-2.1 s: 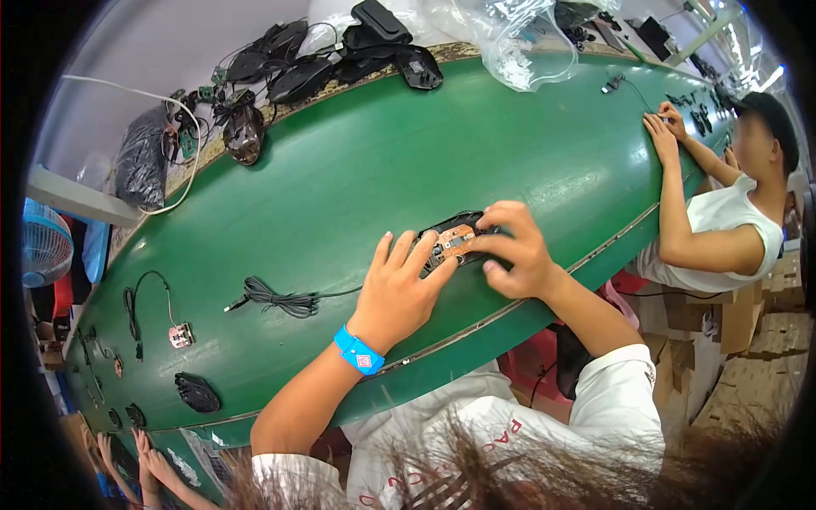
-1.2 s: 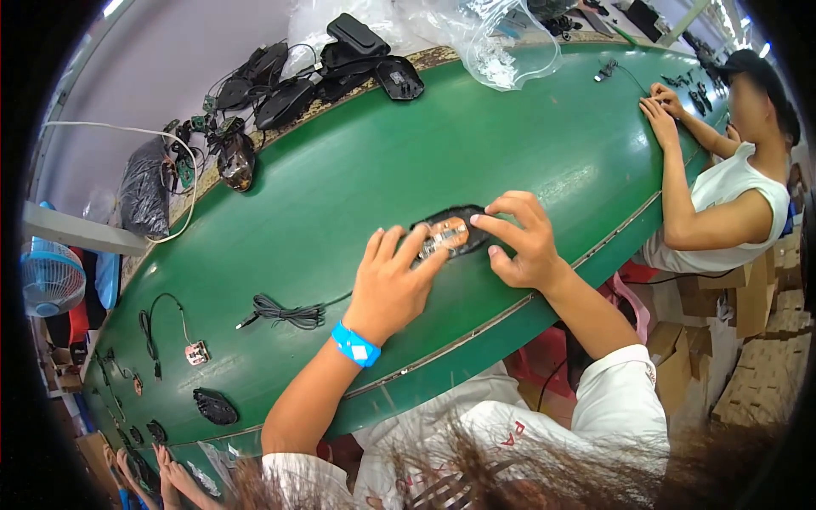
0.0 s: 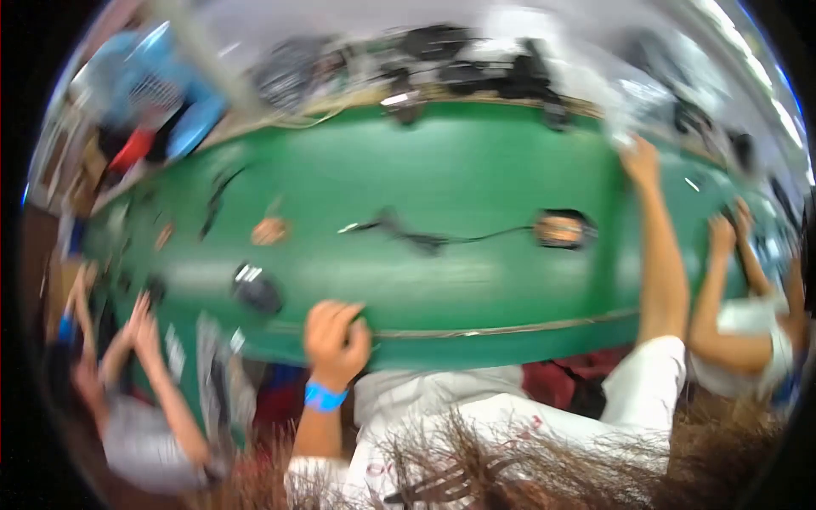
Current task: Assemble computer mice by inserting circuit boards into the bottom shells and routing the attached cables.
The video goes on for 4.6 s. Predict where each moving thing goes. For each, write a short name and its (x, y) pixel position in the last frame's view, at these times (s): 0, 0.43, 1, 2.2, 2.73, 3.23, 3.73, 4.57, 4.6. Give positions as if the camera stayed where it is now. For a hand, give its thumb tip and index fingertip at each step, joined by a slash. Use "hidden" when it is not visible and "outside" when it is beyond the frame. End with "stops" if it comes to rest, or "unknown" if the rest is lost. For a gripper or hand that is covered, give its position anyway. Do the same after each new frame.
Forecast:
black mouse bottom shell: (256, 288) (251, 295) (350, 289) (356, 298) (362, 297) (361, 298) (372, 312) stops
orange circuit board with cable: (269, 231) (269, 231) (269, 231) (269, 231) (269, 231) (269, 231) (298, 237) (330, 253) (332, 257)
left hand: (354, 321)/(357, 308) (277, 305)/(246, 275) (368, 312)/(328, 265) (385, 319)/(356, 267) (389, 330)/(378, 294) (371, 321)/(363, 286) (299, 250)/(296, 211) (324, 263)/(320, 263) (327, 266)/(322, 266)
right hand: (626, 146)/(632, 134) (620, 131)/(623, 125) (648, 127)/(649, 121) (394, 299)/(376, 295) (454, 271)/(437, 266) (452, 275)/(439, 271) (456, 265)/(444, 262) (359, 276)/(369, 250) (347, 276)/(359, 250)

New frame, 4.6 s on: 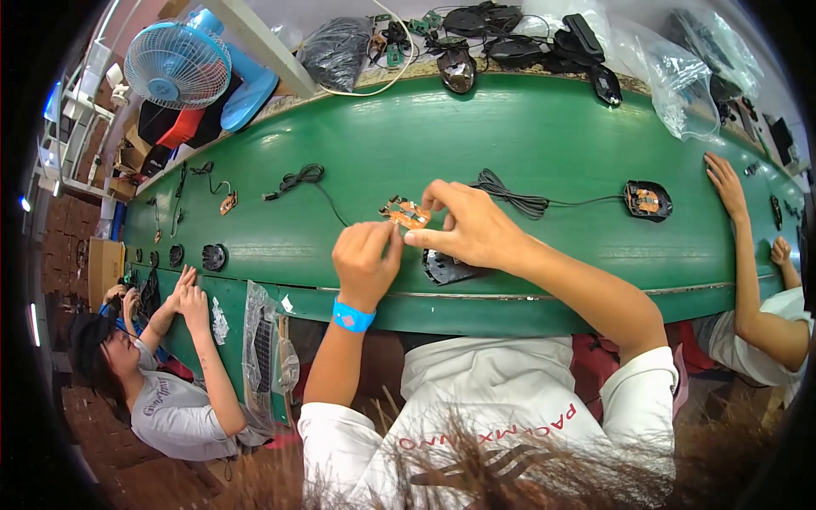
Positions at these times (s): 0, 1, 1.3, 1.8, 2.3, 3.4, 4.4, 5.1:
black mouse bottom shell: (451, 265) (451, 265) (451, 265) (451, 265) (451, 265) (473, 253) (484, 258) (493, 257)
orange circuit board with cable: (405, 213) (480, 238) (483, 251) (468, 251) (490, 242) (495, 250) (491, 260) (492, 264)
left hand: (396, 228)/(392, 227) (420, 278)/(420, 272) (425, 272)/(425, 268) (430, 274)/(430, 270) (435, 276)/(437, 265) (477, 301)/(483, 272) (461, 316)/(481, 286) (459, 317)/(482, 289)
right hand: (418, 237)/(431, 212) (494, 259)/(493, 245) (496, 273)/(494, 261) (484, 273)/(478, 263) (506, 258)/(500, 246) (515, 264)/(502, 250) (522, 273)/(497, 263) (527, 292)/(501, 266)

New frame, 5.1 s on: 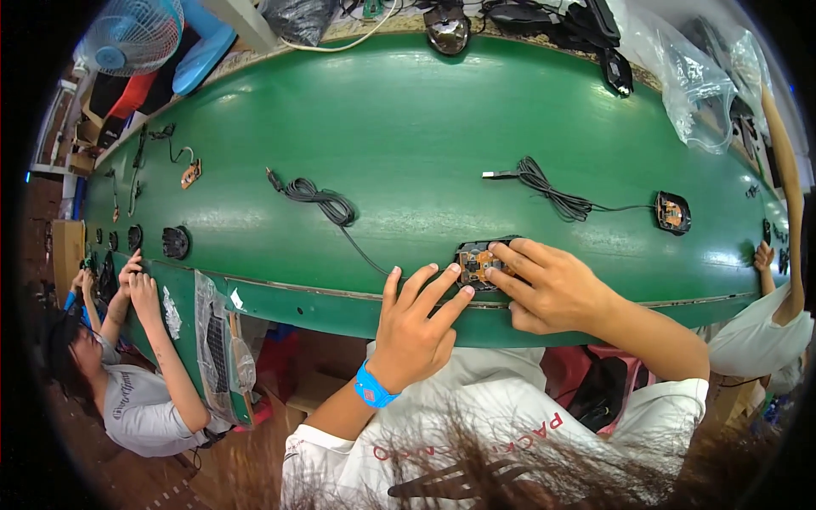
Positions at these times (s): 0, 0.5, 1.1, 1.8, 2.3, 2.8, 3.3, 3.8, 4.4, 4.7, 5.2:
black mouse bottom shell: (491, 263) (488, 265) (495, 269) (492, 267) (492, 272) (488, 270) (493, 229) (504, 251) stops
orange circuit board with cable: (483, 264) (478, 266) (487, 272) (487, 270) (488, 275) (484, 270) (485, 226) (493, 251) stops
left hand: (440, 325)/(469, 294) (442, 308)/(477, 285) (447, 316)/(476, 288) (447, 314)/(477, 289) (446, 313)/(478, 292) (442, 304)/(476, 287) (442, 256)/(471, 240) (443, 337)/(451, 329) (451, 396)/(455, 381) (459, 406)/(455, 394) (452, 395)/(451, 381)
right hand: (521, 300)/(495, 269) (513, 303)/(493, 272) (525, 302)/(511, 274) (529, 310)/(508, 282) (516, 328)/(498, 296) (502, 324)/(496, 290) (542, 245)/(544, 212) (450, 414)/(449, 402) (426, 443)/(421, 434) (409, 452)/(401, 446) (412, 420)/(404, 416)

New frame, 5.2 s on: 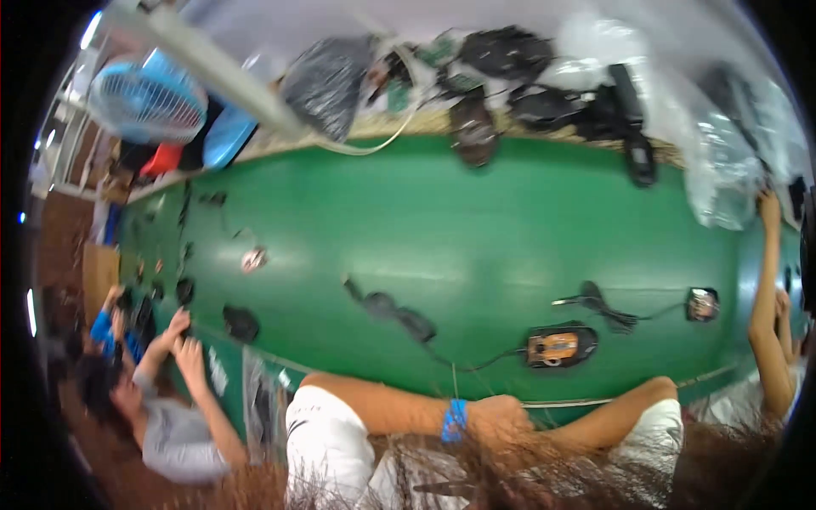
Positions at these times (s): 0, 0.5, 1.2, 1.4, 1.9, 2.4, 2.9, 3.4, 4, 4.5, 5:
black mouse bottom shell: (640, 161) (640, 161) (640, 161) (640, 161) (640, 161) (640, 161) (640, 161) (645, 168) (624, 201) (632, 204) (632, 204)
orange circuit board with cable: hidden hidden hidden hidden hidden hidden hidden hidden (398, 81) (398, 81) (451, 40)
black wired mouse: (548, 106) (548, 106) (548, 106) (548, 106) (548, 106) (566, 116) (569, 101) (561, 108) stops
rounded black mouse cover: (487, 54) (487, 54) (487, 54) (504, 61) (483, 57) (500, 61) stops
left hand: (516, 451)/(516, 440) (523, 421)/(522, 416) (472, 85)/(469, 73) (492, 83)/(503, 56) (470, 83)/(490, 46) (544, 132)/(560, 106) (559, 102)/(575, 89) (624, 184)/(631, 177) (628, 233)/(623, 227) (490, 90)/(474, 84) (436, 33)/(443, 32)
right hand: (474, 459)/(468, 456) (476, 452)/(463, 452) (693, 316)/(695, 303) (759, 252)/(762, 238) (647, 353)/(654, 341) (521, 426)/(527, 419) (524, 425)/(527, 419) (530, 412)/(531, 408) (550, 412)/(544, 407) (544, 415)/(542, 411) (541, 416)/(538, 410)

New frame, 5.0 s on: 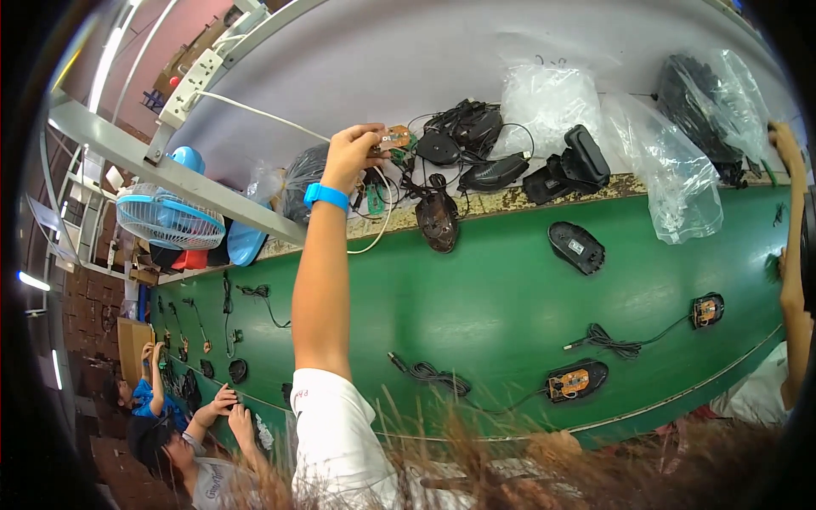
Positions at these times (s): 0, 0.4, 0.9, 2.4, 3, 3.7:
black mouse bottom shell: (576, 247) (576, 247) (576, 247) hidden (572, 256) (557, 335)
orange circuit board with cable: (393, 138) (368, 137) (274, 97) (517, 256) (317, 210) (506, 288)
left hand: (378, 137)/(385, 132) (351, 141)/(359, 127) (246, 117)/(252, 91) (490, 267)/(503, 232) (303, 233)/(311, 206) (480, 278)/(486, 254)
right hand: (536, 443)/(533, 439) (537, 439)/(532, 435) (539, 436)/(533, 433) (549, 267)/(541, 228) (582, 277)/(588, 233) (533, 319)/(539, 308)

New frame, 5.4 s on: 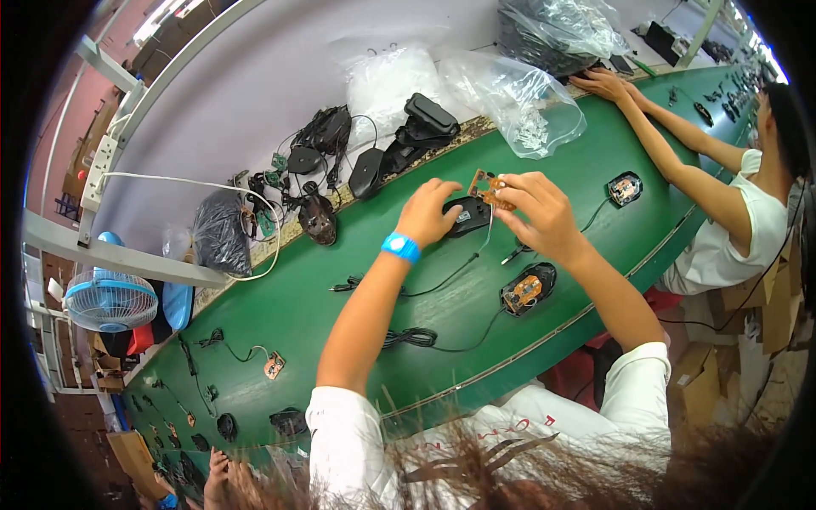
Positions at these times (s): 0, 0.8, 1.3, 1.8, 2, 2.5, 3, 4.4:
black mouse bottom shell: (465, 215) (459, 226) (452, 233) (452, 233) (452, 233) (452, 233) (452, 233) (468, 236)
orange circuit board with cable: (492, 190) (482, 191) (472, 193) (464, 217) (462, 219) (464, 222) (469, 228) (487, 230)
left hand: (449, 206)/(451, 187) (457, 236)/(460, 218) (445, 255)/(444, 252) (426, 252)/(421, 251) (430, 255)/(424, 255) (436, 254)/(430, 258) (440, 250)/(434, 256) (446, 246)/(444, 243)
right hand: (497, 211)/(501, 194) (490, 213)/(492, 197) (482, 213)/(483, 198) (473, 235)/(470, 220) (474, 237)/(470, 222) (479, 236)/(468, 217) (478, 236)/(469, 218) (497, 240)/(485, 219)

